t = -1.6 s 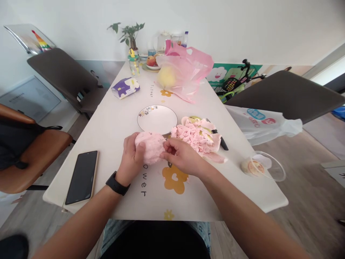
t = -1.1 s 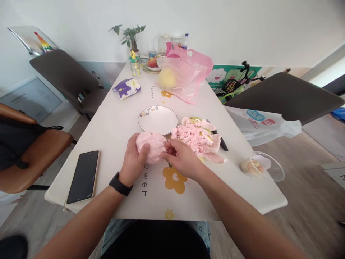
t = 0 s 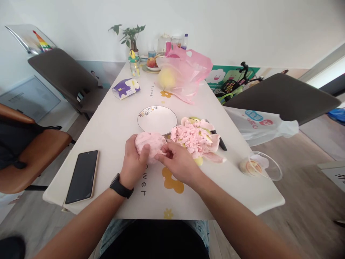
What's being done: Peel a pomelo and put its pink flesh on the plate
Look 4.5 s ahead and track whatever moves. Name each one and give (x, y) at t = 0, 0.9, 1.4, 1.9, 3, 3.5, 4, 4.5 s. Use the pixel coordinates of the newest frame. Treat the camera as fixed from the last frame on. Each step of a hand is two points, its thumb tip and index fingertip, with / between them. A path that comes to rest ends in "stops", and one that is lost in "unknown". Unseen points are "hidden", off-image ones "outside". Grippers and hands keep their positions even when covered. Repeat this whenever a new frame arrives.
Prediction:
left hand: (147, 143)/(139, 134) (141, 140)/(139, 136) (139, 142)/(136, 135) (145, 139)/(138, 133) (142, 137)/(135, 131) (145, 133)/(142, 138) (146, 130)/(141, 141) (145, 131)/(138, 143)
right hand: (157, 155)/(165, 157) (184, 146)/(178, 136) (161, 155)/(160, 152) (162, 155)/(163, 158) (171, 150)/(166, 149) (165, 152)/(165, 149) (165, 150)/(167, 153) (165, 150)/(168, 154)

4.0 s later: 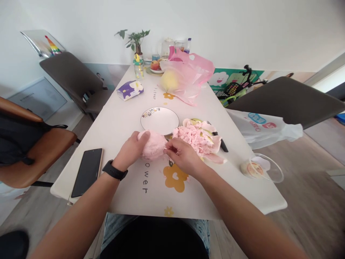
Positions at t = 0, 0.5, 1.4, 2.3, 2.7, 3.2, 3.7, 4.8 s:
peeled pink pomelo: (153, 145) (153, 145) (152, 146) (152, 146) (152, 146) (151, 146) (152, 146) (161, 152)
left hand: (149, 130)/(144, 141) (148, 131)/(141, 142) (146, 132)/(140, 143) (144, 133)/(140, 143) (144, 134)/(140, 144) (145, 133)/(140, 143) (145, 134)/(141, 144) (160, 147)/(156, 143)
right hand: (166, 150)/(169, 153) (166, 149)/(169, 153) (164, 153)/(166, 156) (154, 171)/(157, 177) (187, 144)/(182, 140) (164, 150)/(164, 148) (164, 151)/(160, 143) (168, 162)/(173, 159)

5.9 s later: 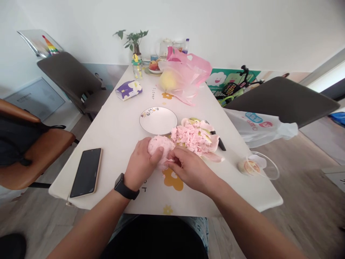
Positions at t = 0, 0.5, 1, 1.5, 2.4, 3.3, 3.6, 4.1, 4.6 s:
left hand: (159, 147)/(154, 141) (160, 147)/(154, 141) (158, 146)/(153, 141) (153, 147)/(153, 139) (164, 160)/(152, 142) (165, 163)/(152, 144) (163, 163)/(151, 145) stops
right hand: (168, 162)/(174, 165) (168, 167)/(169, 173) (173, 173)/(172, 178) (181, 150)/(178, 147) (169, 161)/(171, 166) (172, 163)/(171, 167) (172, 164)/(172, 162) (170, 166)/(173, 174) (172, 165)/(169, 163)

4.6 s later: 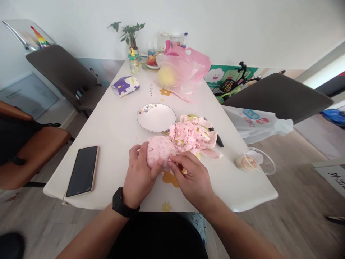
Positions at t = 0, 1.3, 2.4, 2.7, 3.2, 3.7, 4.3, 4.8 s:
peeled pink pomelo: (160, 153) (156, 150) (151, 156) (154, 159) (156, 162) (160, 170) (156, 169) (155, 166)
left hand: (160, 159)/(148, 141) (150, 148)/(147, 140) (154, 166)/(139, 142) (158, 171)/(143, 141) (160, 178)/(147, 144) (163, 195)/(157, 155) (154, 183)/(151, 151) (156, 186)/(153, 148)
right hand: (171, 162)/(168, 160) (190, 154)/(185, 154) (166, 164)/(161, 147) (169, 171)/(162, 155) (170, 171)/(164, 156) (170, 168)/(167, 152) (173, 159)/(164, 157) (169, 171)/(168, 166)

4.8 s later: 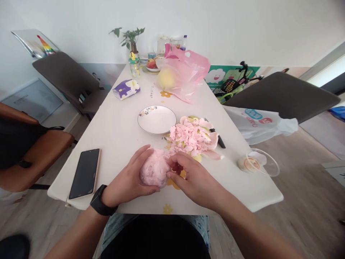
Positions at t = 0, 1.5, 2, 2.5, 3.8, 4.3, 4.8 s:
peeled pink pomelo: (155, 168) (156, 168) (155, 168) (156, 168) (162, 160) (162, 158) (162, 157)
left hand: (157, 188)/(153, 150) (158, 184)/(152, 151) (157, 186)/(152, 151) (156, 186)/(155, 150) (166, 171)/(162, 150) (166, 169)/(165, 149) (166, 169)/(167, 147)
right hand: (169, 173)/(169, 168) (164, 169)/(169, 174) (171, 168)/(157, 157) (163, 160)/(161, 164) (174, 164)/(172, 162) (175, 162)/(174, 161) (175, 160)/(178, 162)

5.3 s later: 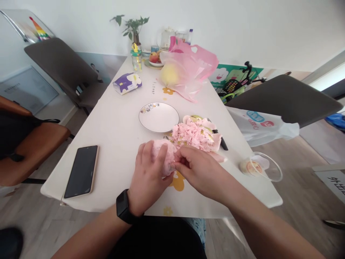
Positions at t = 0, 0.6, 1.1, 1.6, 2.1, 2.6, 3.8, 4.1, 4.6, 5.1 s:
peeled pink pomelo: (163, 158) (164, 158) (162, 158) (159, 157) (159, 157) (159, 157) (160, 156) (161, 156) (160, 156) (157, 151)
left hand: (167, 169)/(167, 146) (167, 169)/(169, 147) (165, 171)/(168, 150) (158, 174)/(156, 142) (161, 174)/(159, 142) (161, 173)/(162, 144) (162, 172)/(161, 141) (161, 172)/(161, 141) (161, 172)/(160, 141) (160, 166)/(158, 134)
right hand: (177, 162)/(183, 168) (179, 160)/(180, 166) (171, 162)/(173, 168) (183, 153)/(175, 145) (171, 165)/(165, 160) (170, 163)/(167, 164) (172, 173)/(170, 178) (192, 154)/(185, 156) (175, 166)/(169, 161) (172, 159)/(166, 157)

